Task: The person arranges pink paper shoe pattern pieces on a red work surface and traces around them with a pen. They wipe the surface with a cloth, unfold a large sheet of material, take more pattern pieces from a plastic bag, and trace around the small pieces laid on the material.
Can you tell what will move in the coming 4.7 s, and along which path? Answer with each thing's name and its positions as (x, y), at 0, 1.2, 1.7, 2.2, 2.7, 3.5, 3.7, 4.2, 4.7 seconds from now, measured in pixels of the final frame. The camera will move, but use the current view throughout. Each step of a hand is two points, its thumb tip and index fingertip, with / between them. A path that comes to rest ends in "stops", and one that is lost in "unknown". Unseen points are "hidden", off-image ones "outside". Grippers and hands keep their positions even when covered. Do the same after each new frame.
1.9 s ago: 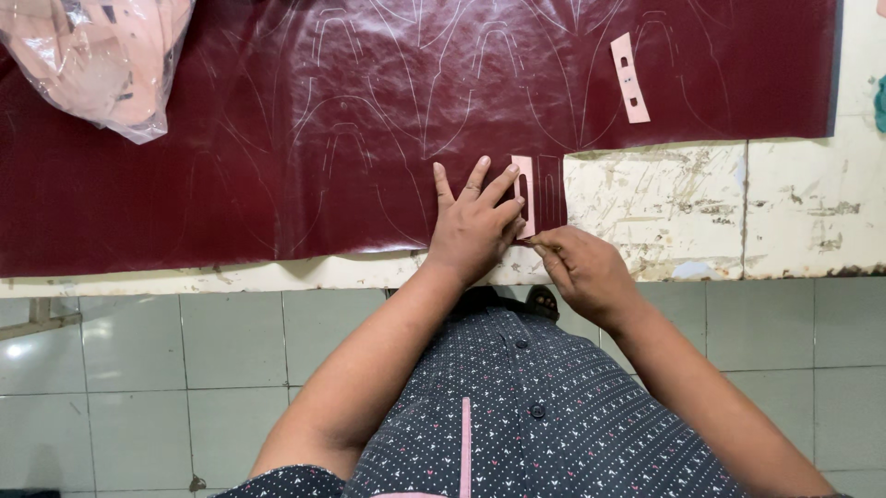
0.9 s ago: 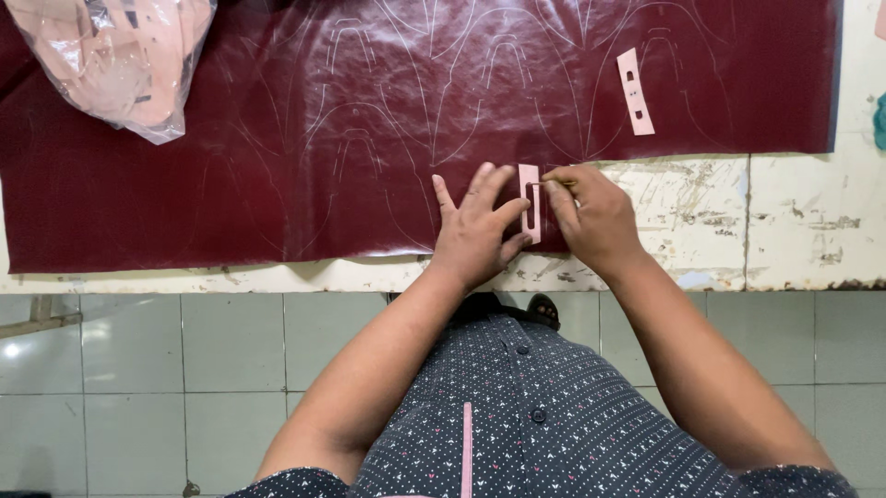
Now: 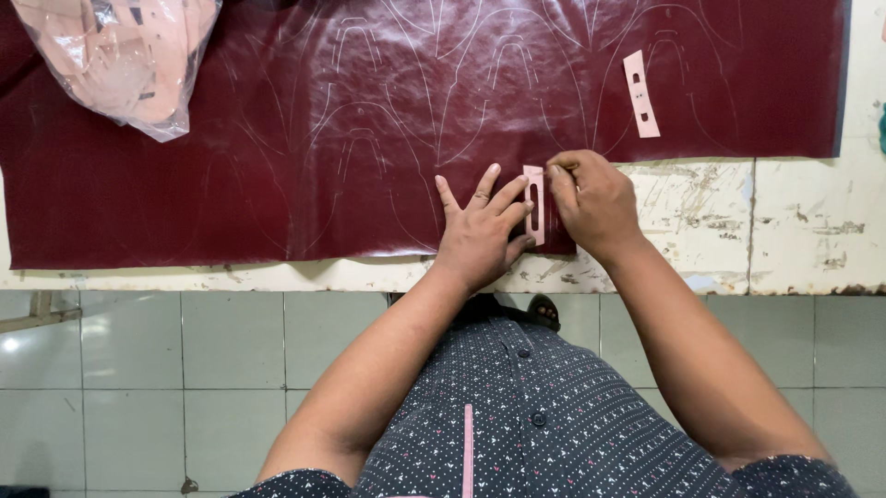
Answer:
pink paper pattern piece with a long slot: (534, 205) (534, 205) (522, 207) (511, 205) stops
thin gold pen: (551, 172) (549, 180) hidden hidden hidden hidden hidden (516, 160) (530, 168)
left hand: (531, 243)/(527, 206) (531, 241)/(526, 207) (515, 244)/(521, 206) (507, 244)/(506, 195) stops
right hand: (552, 170)/(555, 166) (554, 184)/(554, 178) (565, 220)/(566, 197) (563, 220)/(565, 196) (563, 218)/(566, 195) (562, 221)/(564, 197) (567, 205)/(575, 176) (524, 155)/(519, 151) (532, 165)/(533, 162)

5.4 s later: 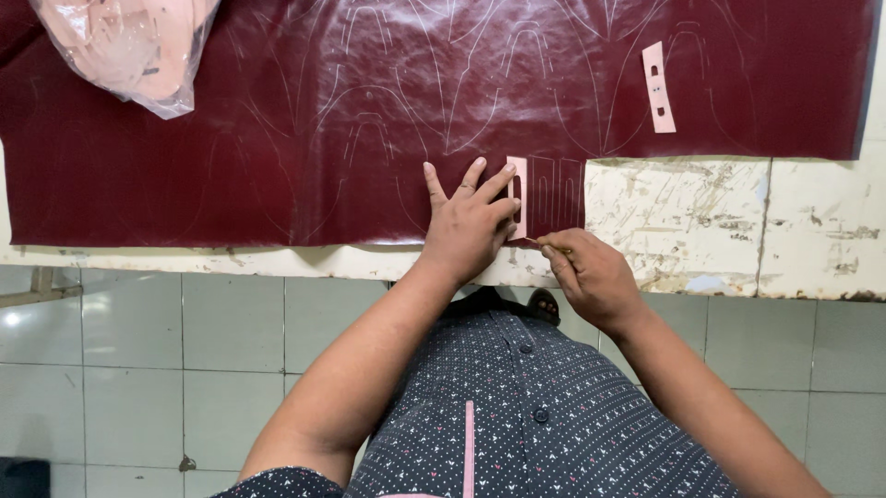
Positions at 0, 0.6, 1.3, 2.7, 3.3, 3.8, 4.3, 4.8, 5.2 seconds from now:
pink paper pattern piece with a long slot: (518, 198) (517, 196) (515, 197) (515, 198) (516, 197) (487, 198) stops
thin gold pen: (541, 243) (527, 221) (532, 175) (536, 191) (577, 180) hidden hidden hidden hidden
left hand: (511, 227)/(515, 211) (509, 239)/(508, 212) (510, 232)/(511, 197) (511, 233)/(505, 200) (510, 231)/(525, 194) (485, 231)/(488, 192) (487, 226)/(490, 194) (486, 226)/(490, 192) (485, 224)/(483, 192)
right hand: (545, 251)/(543, 244) (523, 226)/(524, 218) (528, 177)/(530, 171) (527, 194)/(528, 189) (563, 179)/(563, 180) (544, 221)/(550, 185) (543, 221)/(551, 185) (544, 221)/(551, 185) (544, 187)/(543, 177)

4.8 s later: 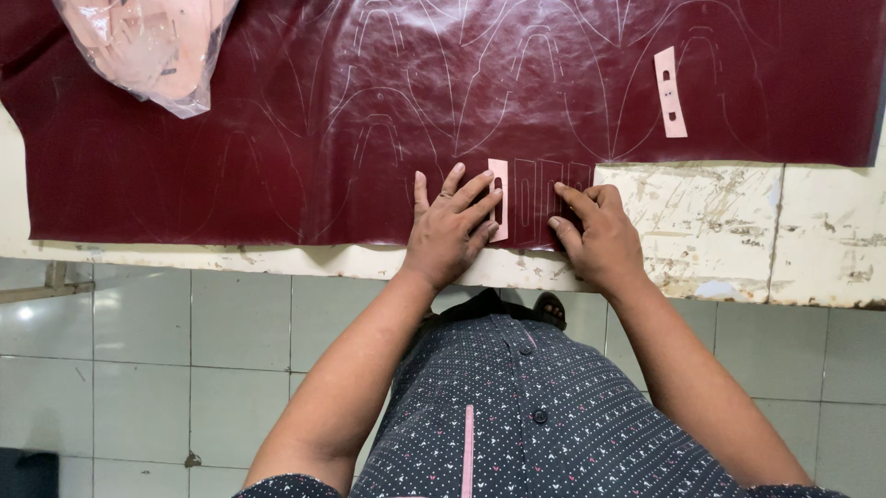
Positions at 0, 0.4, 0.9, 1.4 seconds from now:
left hand: (495, 228)/(500, 195) (494, 226)/(493, 194) (476, 228)/(488, 194) (490, 224)/(491, 193)
right hand: (553, 223)/(561, 188) (554, 189)/(552, 179) (484, 179)/(491, 174) (500, 156)/(502, 149)

